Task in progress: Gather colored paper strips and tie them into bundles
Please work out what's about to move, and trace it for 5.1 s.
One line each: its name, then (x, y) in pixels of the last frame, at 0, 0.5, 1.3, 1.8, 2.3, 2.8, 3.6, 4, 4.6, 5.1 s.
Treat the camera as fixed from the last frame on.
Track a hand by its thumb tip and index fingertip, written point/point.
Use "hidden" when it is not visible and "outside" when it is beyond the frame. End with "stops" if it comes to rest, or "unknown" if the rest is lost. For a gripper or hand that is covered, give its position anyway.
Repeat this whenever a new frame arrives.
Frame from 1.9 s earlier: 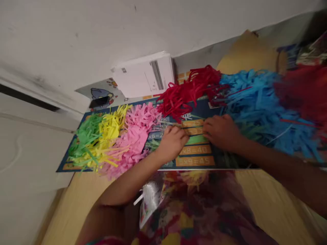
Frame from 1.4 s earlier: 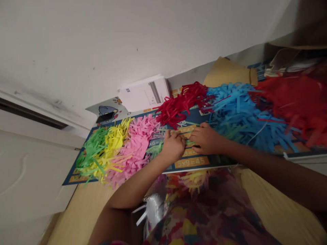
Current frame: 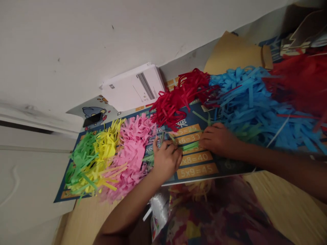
green fringed paper strip: (191, 146) (191, 146) (191, 146) (193, 150) (195, 151) (193, 152) (212, 215) (204, 204) (198, 206) (193, 190)
left hand: (182, 152)/(183, 152) (180, 147)/(177, 149) (191, 151)/(188, 147) (183, 155)/(185, 153) (183, 154)/(182, 155) (189, 156)/(190, 155) (193, 185)/(195, 183) (193, 175)/(196, 172) (198, 180)/(198, 177) (199, 186)/(203, 181)
right hand: (200, 143)/(202, 145) (200, 140)/(204, 141) (194, 142)/(198, 145) (202, 145)/(202, 149) (206, 145)/(208, 146) (198, 149)/(200, 152) (201, 194)/(206, 183) (199, 184)/(201, 168) (200, 182)/(207, 178) (202, 180)/(207, 176)

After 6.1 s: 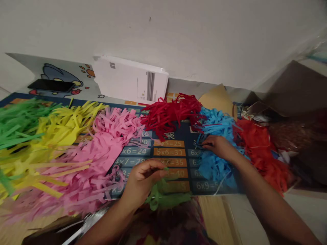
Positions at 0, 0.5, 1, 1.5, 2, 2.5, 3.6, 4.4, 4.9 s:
green fringed paper strip: (165, 195) (165, 203) (169, 211) (175, 211) (176, 199) (174, 203) (182, 208) (166, 224) (156, 235)
white string: (221, 184) (221, 184) (221, 184) (221, 184) (221, 184) (221, 184) (221, 184) (216, 169) (223, 160)
left hand: (167, 171)/(164, 170) (167, 172)/(164, 171) (175, 178)/(171, 177) (181, 177)/(179, 178) (179, 177)/(181, 180) (185, 184)/(181, 185) (185, 190)/(190, 192) unknown
right hand: (203, 146)/(201, 146) (205, 143)/(201, 143) (212, 137)/(206, 135) (194, 175)/(190, 175) (184, 176)/(183, 172) (184, 183)/(183, 178) (189, 186)/(189, 188) (256, 115)/(259, 115) (306, 119)/(296, 123)

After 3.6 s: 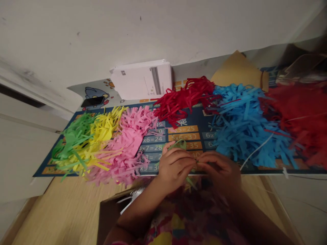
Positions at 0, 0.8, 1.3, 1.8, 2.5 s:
green fringed paper strip: (190, 178) (178, 190) (170, 197) outside outside
white string: (256, 150) (242, 151) (247, 139) outside outside
right hand: (196, 161)/(196, 163) (292, 75)/(298, 74) outside outside outside

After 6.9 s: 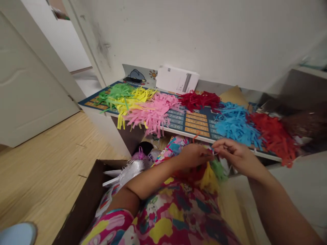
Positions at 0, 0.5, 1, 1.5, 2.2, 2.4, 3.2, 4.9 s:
green fringed paper strip: (219, 169) (207, 168) (203, 158) (218, 162) (216, 164) hidden hidden hidden
multicolored paper tassel bundle: (200, 174) (196, 174) (199, 166) (210, 166) (211, 173) (205, 164) (198, 174) (194, 166)
white string: (213, 150) (231, 160) (223, 155) (206, 146) (222, 155) (219, 161) (218, 162) (217, 169)
left hand: (212, 158)/(211, 156) (206, 163)/(199, 160) (192, 146)/(193, 148) (205, 152)/(205, 151) (209, 144)/(210, 152) (213, 172)/(213, 175) (215, 168)/(214, 163) (211, 157)/(208, 159)
right hand: (215, 147)/(213, 148) (252, 162)/(251, 156) (221, 157)/(222, 163) (245, 160)/(241, 166) (235, 157)/(231, 160) (229, 160)/(224, 164) (226, 160)/(224, 168) unknown

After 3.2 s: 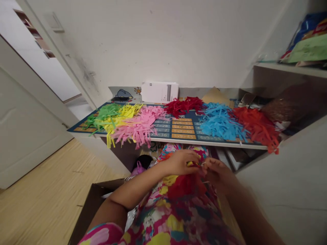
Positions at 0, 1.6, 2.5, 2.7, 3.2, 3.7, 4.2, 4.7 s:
multicolored paper tassel bundle: (185, 181) (181, 173) (185, 168) (180, 169) (182, 168) (181, 172) (179, 171) (176, 174)
white string: (202, 165) (204, 172) (198, 152) (194, 154) (200, 156) (213, 149) (214, 151) (211, 155)
left hand: (201, 171)/(200, 166) (196, 161)/(195, 164) (193, 148)/(195, 143) (192, 146)/(194, 142) (190, 143)/(191, 142) (196, 165)/(195, 157) (196, 156)/(196, 152) (196, 157)/(192, 163)

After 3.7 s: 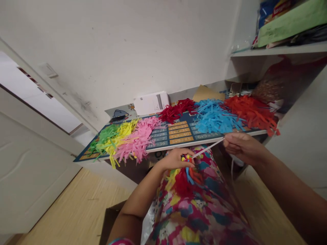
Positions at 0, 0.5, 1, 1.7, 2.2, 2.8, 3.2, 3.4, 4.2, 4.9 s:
multicolored paper tassel bundle: (183, 178) (181, 177) (178, 181) (191, 169) (194, 165) (155, 171) (191, 177) (164, 167) (169, 151) (176, 164)
white string: (207, 148) (209, 150) (208, 154) hidden hidden (184, 178) (166, 164) (179, 148) (168, 168) (173, 170)
left hand: (196, 168)/(195, 160) (192, 159)/(194, 154) (193, 160)/(193, 167) (200, 152)/(190, 138) (201, 173)/(198, 161) (160, 176)/(158, 171) (187, 183)/(191, 178) (164, 171)/(165, 163) (166, 156)/(166, 150) (178, 173)/(176, 172)
right hand: (225, 136)/(226, 147) (231, 142)/(240, 154) (222, 146)/(225, 147) (188, 168)/(188, 159) (193, 163)/(190, 156) (261, 186)/(277, 195) (165, 139)/(170, 141) (185, 147)/(191, 150) (184, 192)/(185, 198) (197, 189)/(206, 193)

